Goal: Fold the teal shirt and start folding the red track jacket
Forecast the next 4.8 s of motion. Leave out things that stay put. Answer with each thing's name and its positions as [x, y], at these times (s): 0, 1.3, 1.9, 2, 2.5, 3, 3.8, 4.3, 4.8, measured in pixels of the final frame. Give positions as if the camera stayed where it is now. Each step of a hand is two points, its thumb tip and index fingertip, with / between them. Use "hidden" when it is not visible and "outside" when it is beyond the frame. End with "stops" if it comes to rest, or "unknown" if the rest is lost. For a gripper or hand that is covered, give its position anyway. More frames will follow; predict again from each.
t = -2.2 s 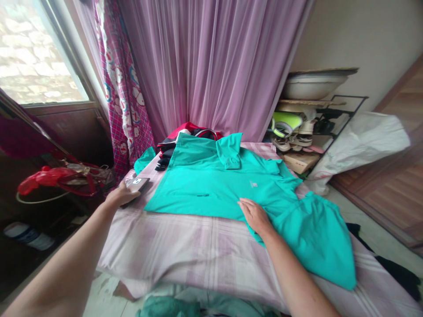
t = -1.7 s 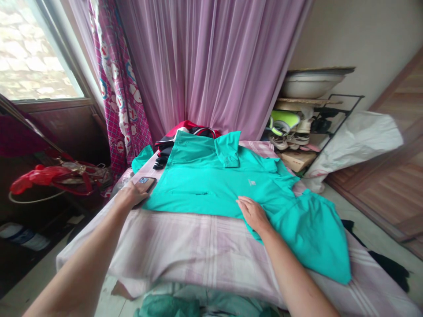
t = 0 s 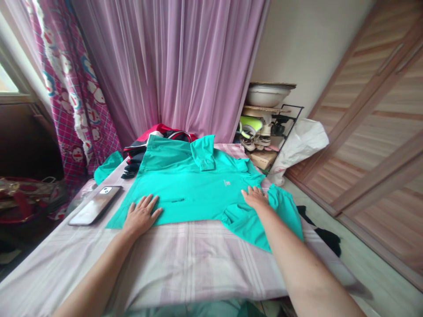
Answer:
left hand: [159, 210]/[158, 197] [159, 211]/[158, 199] [156, 208]/[157, 203] [156, 209]/[157, 203] [156, 209]/[157, 203] [156, 209]/[156, 202] [130, 204]/[128, 201] [128, 204]/[125, 204] [126, 205]/[122, 205]
right hand: [242, 189]/[247, 185] [232, 189]/[234, 182] [229, 199]/[227, 195] [229, 199]/[227, 196] [228, 199]/[227, 196] [229, 199]/[227, 196] [229, 199]/[227, 196] [229, 198]/[227, 195] [236, 195]/[240, 191]

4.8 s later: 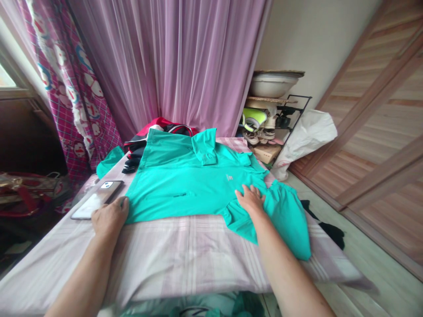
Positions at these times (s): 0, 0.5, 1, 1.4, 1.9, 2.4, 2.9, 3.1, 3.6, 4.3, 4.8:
left hand: [128, 200]/[124, 200] [125, 200]/[123, 203] [126, 203]/[124, 201] [122, 205]/[121, 199] [167, 207]/[163, 193] [169, 211]/[162, 194] [157, 224]/[158, 214] [149, 213]/[152, 211] [128, 217]/[139, 213] [107, 209]/[117, 205] unknown
right hand: [238, 190]/[243, 186] [252, 190]/[251, 190] [251, 190]/[252, 188] [212, 208]/[209, 194] [213, 217]/[208, 199] [184, 214]/[183, 195] [192, 213]/[190, 213] [193, 204]/[191, 209] [193, 213]/[193, 217] stops

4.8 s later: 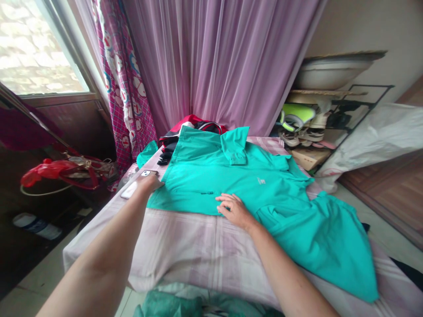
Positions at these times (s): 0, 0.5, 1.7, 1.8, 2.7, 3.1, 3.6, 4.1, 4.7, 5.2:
teal shirt: [238, 182] [237, 182] [235, 183] [232, 183] [225, 187] [229, 188] [235, 183] stops
right hand: [218, 208]/[219, 214] [233, 192]/[230, 190] [235, 177]/[235, 170] [252, 175]/[255, 170] [269, 177]/[271, 172] [270, 179]/[270, 174] [261, 184]/[263, 177] [279, 193]/[285, 188] [280, 183]/[284, 178] [271, 186]/[274, 178]

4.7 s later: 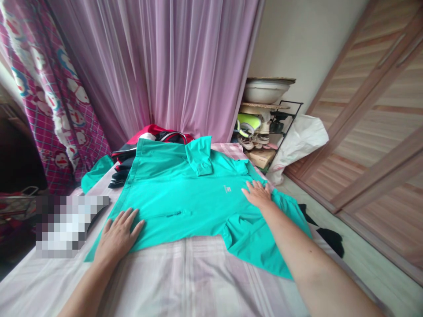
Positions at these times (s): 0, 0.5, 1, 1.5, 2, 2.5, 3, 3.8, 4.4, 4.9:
left hand: [139, 225]/[138, 210] [141, 223]/[138, 209] [142, 222]/[139, 209] [142, 221]/[140, 209] [143, 221]/[139, 209] [176, 226]/[170, 209] [181, 235]/[174, 212] [161, 238]/[153, 215] [155, 236]/[149, 216] [124, 234]/[120, 221]
right hand: [243, 188]/[246, 182] [237, 193]/[238, 184] [213, 234]/[214, 231] [225, 236]/[219, 240] [184, 219]/[184, 202] [187, 234]/[187, 212] [208, 229]/[211, 207] [179, 222]/[183, 204] [222, 213]/[225, 200] [222, 213]/[224, 201]

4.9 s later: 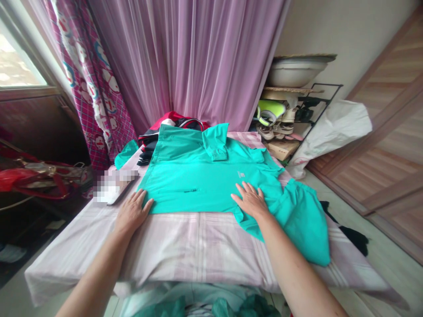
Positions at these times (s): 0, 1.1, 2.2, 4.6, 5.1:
teal shirt: [219, 178] [219, 177] [218, 177] [212, 160] [211, 165]
left hand: [150, 200]/[147, 191] [140, 196]/[132, 194] [167, 183]/[165, 176] [160, 161]/[159, 163] unknown
right hand: [233, 194]/[237, 185] [238, 194]/[237, 189] [240, 193]/[237, 191] [263, 112]/[265, 107] [265, 185]/[269, 192]

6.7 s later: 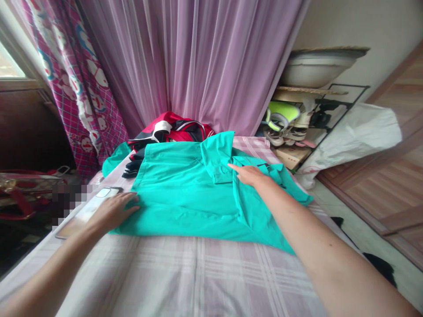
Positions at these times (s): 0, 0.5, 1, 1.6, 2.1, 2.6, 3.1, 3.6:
left hand: [139, 206]/[139, 201] [137, 200]/[137, 202] [139, 199]/[136, 193] [162, 211]/[163, 197] [161, 212]/[162, 197] [161, 213]/[162, 198] [196, 179]/[193, 173] [245, 163]/[246, 154]
right hand: [238, 176]/[230, 167] [244, 161]/[246, 157] [245, 206]/[241, 193] [265, 210]/[258, 202] [276, 186]/[271, 182] [268, 189]/[265, 187] [266, 200]/[262, 201] [265, 201]/[261, 202]

